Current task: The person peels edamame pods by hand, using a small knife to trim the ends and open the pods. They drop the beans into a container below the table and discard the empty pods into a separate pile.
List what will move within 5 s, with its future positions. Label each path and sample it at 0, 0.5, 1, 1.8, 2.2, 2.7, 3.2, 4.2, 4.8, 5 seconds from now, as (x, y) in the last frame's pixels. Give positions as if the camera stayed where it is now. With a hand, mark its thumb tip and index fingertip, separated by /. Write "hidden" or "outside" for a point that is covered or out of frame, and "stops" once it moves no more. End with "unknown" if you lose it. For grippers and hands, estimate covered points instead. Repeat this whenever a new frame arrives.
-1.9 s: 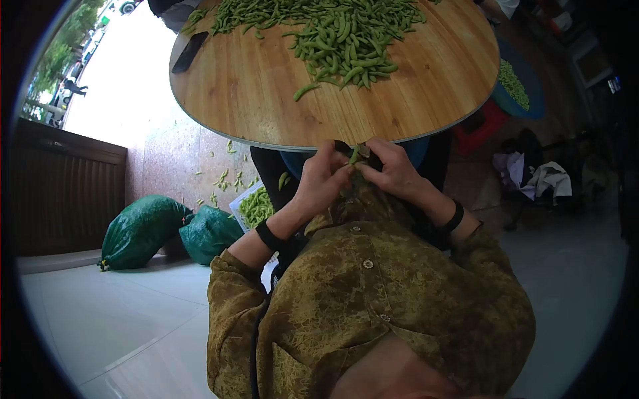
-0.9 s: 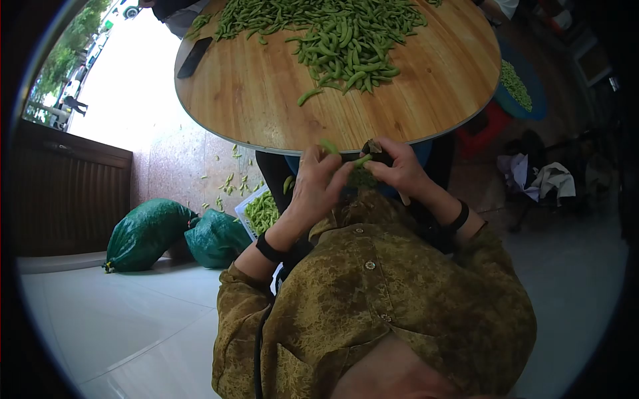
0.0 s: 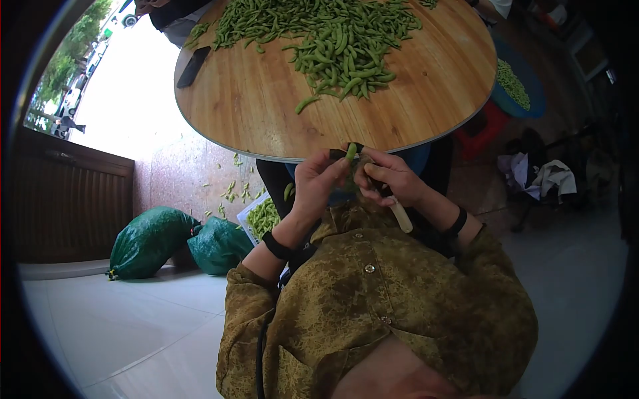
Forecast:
small knife with cream handle: (387, 196) (387, 198) (392, 199) (389, 184) (370, 173) (373, 179) (369, 182) (389, 186) stops
green edamame pod: (350, 153) (353, 158) (357, 154) (355, 157) (355, 171) (355, 176) (354, 174) hidden hidden hidden
green edamame pod: (307, 102) (307, 102) (307, 102) (307, 102) (307, 102) (307, 102) (307, 102) hidden (358, 136) (357, 139)
left hand: (343, 161)/(346, 159) (343, 164)/(345, 157) (350, 163)/(354, 159) (344, 158)/(348, 169) (352, 175)/(350, 180) (345, 175)/(336, 172) (352, 178)/(346, 170) (301, 107)/(299, 100) (347, 141)/(350, 145) (346, 143)/(351, 143)
right hand: (368, 165)/(347, 153) (366, 170)/(345, 157) (370, 160)/(351, 154) (364, 169)/(362, 165) (362, 176)/(368, 160) (362, 181)/(369, 169) (362, 189)/(367, 174) (371, 172)/(364, 163) (376, 155)/(356, 145) (376, 155)/(354, 144)

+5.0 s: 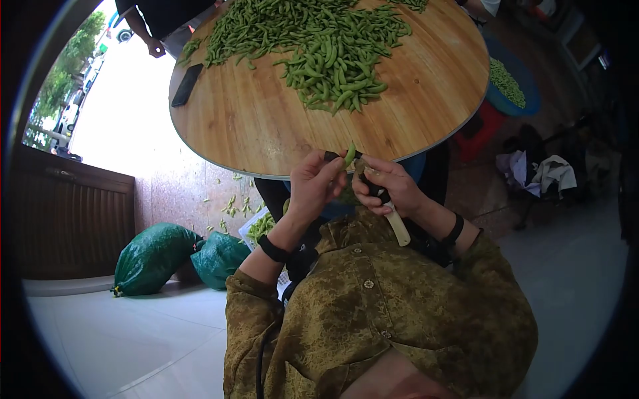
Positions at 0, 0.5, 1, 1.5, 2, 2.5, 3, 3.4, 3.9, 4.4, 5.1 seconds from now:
small knife with cream handle: (386, 204) (385, 207) (389, 205) (387, 198) (368, 179) (380, 199) (372, 188) (381, 214) (392, 193) (394, 176) (385, 192)
green edamame pod: (349, 156) (350, 160) (354, 159) (350, 161) (350, 179) (350, 185) (338, 181) (342, 183) hidden hidden hidden
left hand: (339, 161)/(344, 159) (337, 163)/(341, 162) (346, 172)/(339, 159) (343, 170)/(343, 181) (347, 187)/(342, 183) (349, 190)/(351, 181) (333, 185)/(337, 180) (335, 183)/(341, 180) (271, 220)/(263, 212) (310, 99)/(310, 92) (338, 151)/(336, 152)
right hand: (369, 171)/(346, 161) (364, 173)/(350, 171) (369, 168)/(351, 162) (362, 182)/(361, 177) (355, 185)/(361, 170) (359, 186)/(360, 182) (355, 190)/(358, 183) (359, 191)/(351, 198) (375, 169)/(361, 159) (382, 145)/(372, 141) (366, 159)/(345, 144)

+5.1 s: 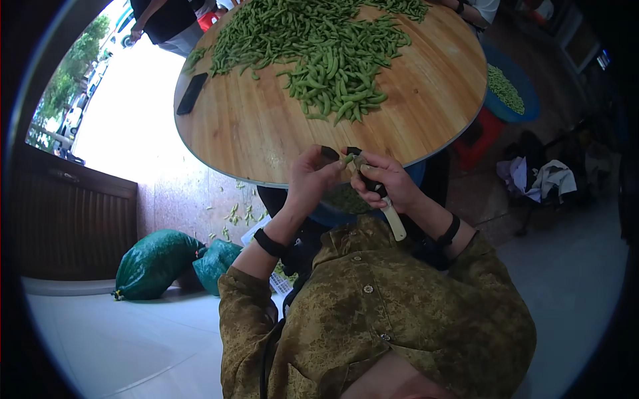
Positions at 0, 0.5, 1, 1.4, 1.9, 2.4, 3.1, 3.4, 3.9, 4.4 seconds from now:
small knife with cream handle: (384, 199) (383, 204) (392, 209) (392, 213) (387, 201) (369, 188) (372, 192) (373, 194) (375, 197) (377, 188)
green edamame pod: (347, 159) (349, 162) (354, 170) (353, 170) (353, 172) (353, 186) hidden hidden hidden hidden
left hand: (339, 160)/(337, 161) (343, 166)/(344, 170) (341, 170)/(350, 171) (351, 180)/(339, 181) (347, 175)/(347, 188) (351, 195)/(352, 189) (355, 197)/(358, 196) (349, 199)/(354, 191) (348, 208)/(345, 203) (311, 136)/(310, 129)
right hand: (365, 168)/(346, 153) (363, 176)/(345, 161) (370, 178)/(354, 175) (370, 177)/(354, 172) (364, 181)/(361, 178) (362, 196)/(364, 182) (364, 206)/(364, 196) (371, 202)/(373, 193) (368, 195)/(367, 184) (367, 194)/(368, 183)

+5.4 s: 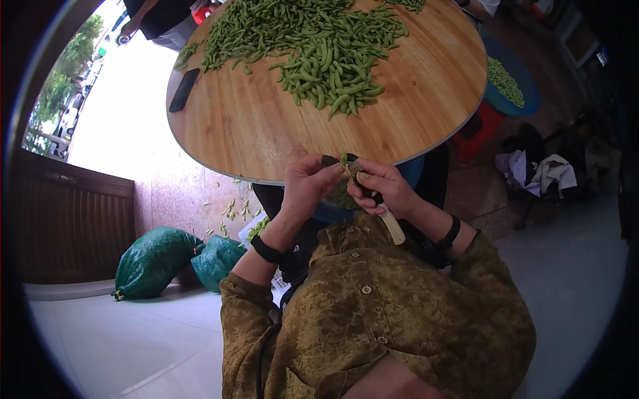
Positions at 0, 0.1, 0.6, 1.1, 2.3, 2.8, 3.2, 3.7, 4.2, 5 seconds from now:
small knife with cream handle: (380, 204) (381, 205) (387, 209) (388, 214) (367, 181) (368, 186) (374, 180) (390, 188) (380, 176) (389, 193)
green edamame pod: (343, 160) (344, 161) (347, 163) (349, 166) (352, 193) (354, 195) (322, 206) hidden hidden hidden
left hand: (337, 167)/(337, 167) (338, 168)/(338, 166) (336, 167)/(341, 166) (346, 179)/(335, 178) (346, 197)/(351, 194) (349, 197)/(347, 192) (311, 205)/(309, 202) (324, 176)/(320, 172) (340, 110)/(331, 101) (347, 156)/(344, 163)
right hand: (362, 177)/(342, 167) (361, 177)/(341, 165) (364, 174)/(345, 169) (364, 173)/(346, 165) (361, 192)/(364, 179) (359, 192)/(363, 181) (359, 188)/(361, 184) (372, 162)/(362, 156) (369, 184)/(360, 169) (370, 159)/(355, 158)

